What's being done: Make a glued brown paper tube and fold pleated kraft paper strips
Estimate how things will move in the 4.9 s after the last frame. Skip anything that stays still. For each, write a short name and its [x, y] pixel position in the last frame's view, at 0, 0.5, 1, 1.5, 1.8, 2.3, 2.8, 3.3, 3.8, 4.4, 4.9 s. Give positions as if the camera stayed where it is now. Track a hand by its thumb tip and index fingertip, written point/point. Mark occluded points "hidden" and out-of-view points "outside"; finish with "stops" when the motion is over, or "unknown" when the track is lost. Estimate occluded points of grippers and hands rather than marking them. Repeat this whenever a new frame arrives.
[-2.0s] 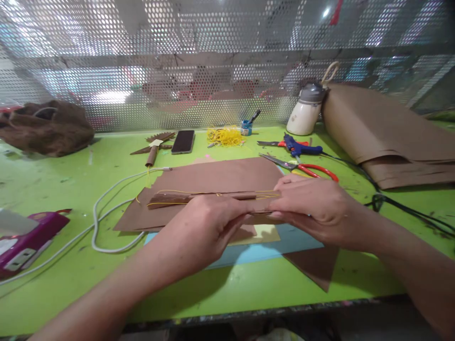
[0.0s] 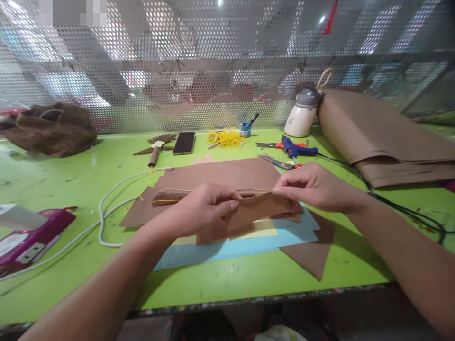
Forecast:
pleated brown kraft paper strip: [257, 208] [274, 200] [266, 207] [262, 238] [257, 242] [257, 248] [256, 249] [254, 248] [254, 247] stops
left hand: [242, 204]/[240, 215] [242, 198]/[244, 207] [269, 224]/[277, 237] [251, 214]/[252, 218] [245, 224]/[248, 234] [245, 234]/[248, 243] [239, 232]/[239, 244] [230, 237]/[234, 248] [228, 239]/[233, 245] [229, 248]/[232, 249] [247, 229]/[244, 232]
right hand: [276, 194]/[285, 206] [290, 163]/[273, 167] [274, 215]/[269, 214] [267, 227]/[265, 232] [264, 231]/[258, 235] [266, 234]/[261, 240] [261, 231]/[260, 237] [263, 233]/[263, 241] [277, 234]/[278, 243] [278, 242]/[280, 244] [283, 240]/[281, 244]

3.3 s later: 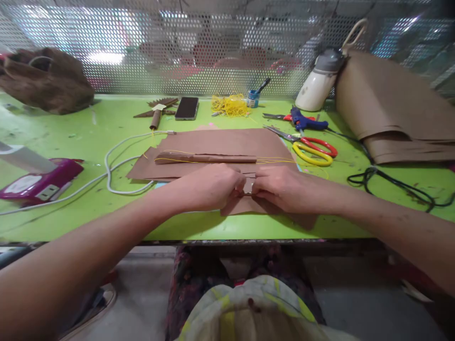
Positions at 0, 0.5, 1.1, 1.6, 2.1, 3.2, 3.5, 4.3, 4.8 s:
pleated brown kraft paper strip: [247, 205] [248, 204] [248, 204] [248, 199] [247, 173] [253, 173] [257, 173] [262, 179] [258, 178]
left hand: [226, 194]/[229, 203] [224, 195]/[228, 201] [225, 202]/[227, 204] [243, 183]/[240, 188] [255, 163]/[240, 176] [248, 168]/[237, 182] [251, 170]/[242, 184] [258, 174]/[249, 186] [256, 174]/[256, 180]
right hand: [258, 193]/[256, 200] [271, 194]/[270, 203] [270, 201]/[272, 204] [276, 197]/[273, 202] [266, 161]/[256, 163] [262, 165]/[258, 170] [266, 166]/[263, 172] [268, 168]/[268, 176] [262, 169]/[259, 174]

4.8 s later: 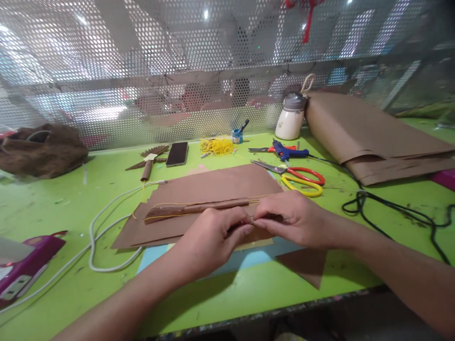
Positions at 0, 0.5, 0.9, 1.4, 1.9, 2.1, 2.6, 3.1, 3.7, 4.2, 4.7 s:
pleated brown kraft paper strip: [256, 233] [259, 230] [256, 226] [254, 227] [254, 213] [254, 212] [259, 209] [285, 239] [252, 238] [256, 258] [250, 264]
left hand: [253, 229]/[255, 234] [251, 228]/[247, 239] [248, 228]/[252, 229] [246, 226]/[242, 234] [236, 218]/[228, 229] [237, 218]/[226, 232] [237, 215]/[229, 227] [269, 241]/[267, 259] [238, 203]/[241, 208] [243, 248]/[249, 252] [242, 254]/[246, 258]
right hand: [258, 225]/[257, 228] [266, 221]/[275, 228] [261, 226]/[255, 224] [262, 222]/[265, 227] [269, 204]/[276, 208] [272, 199]/[278, 206] [285, 183]/[276, 187] [281, 244]/[268, 238] [265, 234]/[264, 237] [262, 248]/[259, 252] [257, 250]/[256, 254]

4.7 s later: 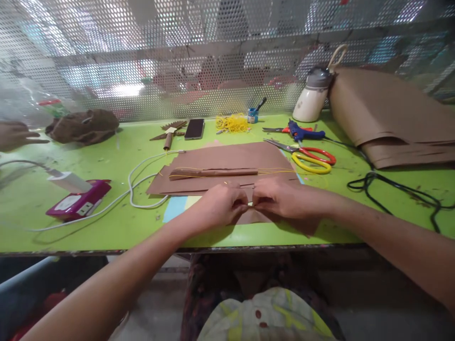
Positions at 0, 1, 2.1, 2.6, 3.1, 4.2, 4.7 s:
pleated brown kraft paper strip: [251, 215] [251, 214] [254, 210] [260, 186] [259, 178] [259, 183] [257, 186]
left hand: [245, 207]/[248, 211] [227, 209]/[234, 215] [264, 193]/[255, 209] [264, 184]/[258, 191] [253, 178]/[251, 185] [251, 188]/[250, 191] [245, 187]/[246, 192]
right hand: [258, 206]/[257, 209] [276, 208]/[273, 215] [279, 207]/[278, 208] [283, 175]/[265, 168] [258, 174]/[259, 176] [267, 181]/[264, 184] [267, 182]/[270, 188]

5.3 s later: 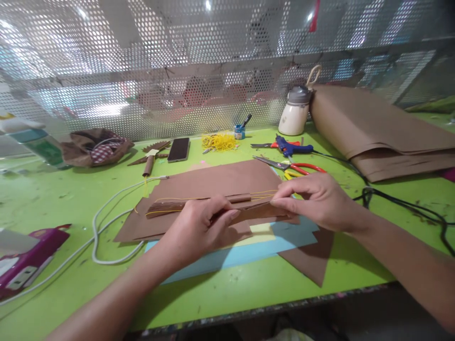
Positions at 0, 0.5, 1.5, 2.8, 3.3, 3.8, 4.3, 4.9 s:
pleated brown kraft paper strip: [256, 211] [256, 217] [288, 256] [253, 242] [252, 243] [252, 241] [255, 242] [259, 240]
left hand: [234, 214]/[231, 223] [241, 222]/[234, 234] [249, 215]/[247, 230] [244, 236]/[250, 237] [242, 236]/[242, 243] [238, 240]/[237, 244] [229, 241]/[237, 242] [231, 255]/[240, 252]
right hand: [275, 203]/[279, 211] [269, 215]/[259, 200] [272, 234]/[251, 220] [257, 235]/[256, 239] [258, 234]/[258, 241] [269, 235]/[267, 243] [278, 232]/[274, 242] [279, 240]/[282, 247]

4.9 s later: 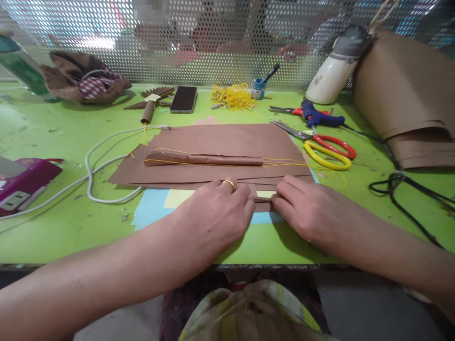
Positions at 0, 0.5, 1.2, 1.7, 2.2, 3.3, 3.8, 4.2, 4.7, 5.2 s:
pleated brown kraft paper strip: [262, 205] [250, 208] [267, 197] [265, 199] [263, 198] [269, 176] [303, 181] [284, 184] [262, 197] [261, 199]
left hand: [231, 214]/[240, 212] [249, 184]/[237, 200] [270, 198]/[252, 216] [268, 200]/[259, 210] [255, 201]/[243, 212] [252, 178]/[228, 192] [273, 197]/[258, 220] [258, 154]/[255, 158] [250, 194]/[248, 200] [251, 196]/[250, 202]
right hand: [284, 208]/[284, 214] [291, 204]/[289, 214] [289, 194]/[274, 198] [270, 195]/[266, 199] [272, 196]/[283, 203] [303, 142]/[293, 161] [293, 197]/[284, 188] [284, 187]/[277, 187] [275, 194]/[266, 199] [271, 196]/[268, 200]

